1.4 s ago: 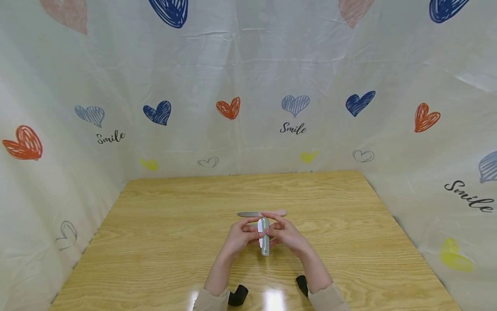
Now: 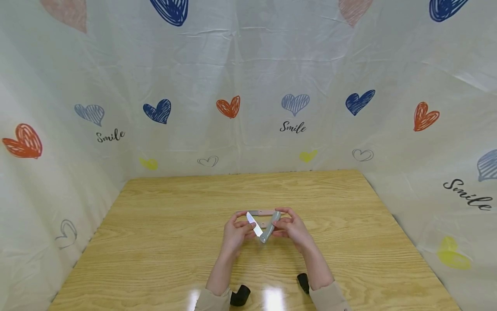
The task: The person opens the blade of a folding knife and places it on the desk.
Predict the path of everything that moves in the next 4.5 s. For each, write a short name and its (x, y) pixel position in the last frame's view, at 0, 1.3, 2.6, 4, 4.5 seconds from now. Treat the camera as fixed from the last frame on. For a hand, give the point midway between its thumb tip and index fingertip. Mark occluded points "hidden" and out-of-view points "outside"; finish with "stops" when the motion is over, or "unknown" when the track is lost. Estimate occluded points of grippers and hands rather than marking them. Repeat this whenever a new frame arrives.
green-handled folding knife: (266, 233) (266, 220) (266, 214) (266, 212) (268, 227)
left hand: (249, 220) (238, 215) (236, 217) (236, 215) (239, 234)
right hand: (272, 218) (283, 212) (285, 212) (290, 213) (291, 230)

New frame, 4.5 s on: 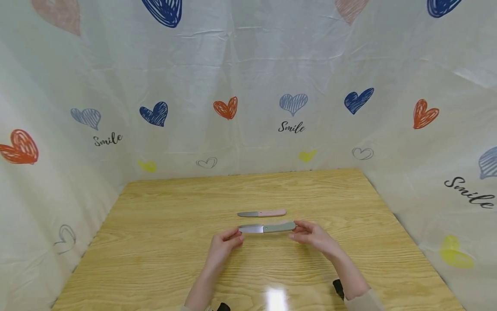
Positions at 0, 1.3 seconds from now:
green-handled folding knife: (268, 228) (265, 243)
left hand: (238, 236) (235, 250)
right hand: (291, 231) (285, 248)

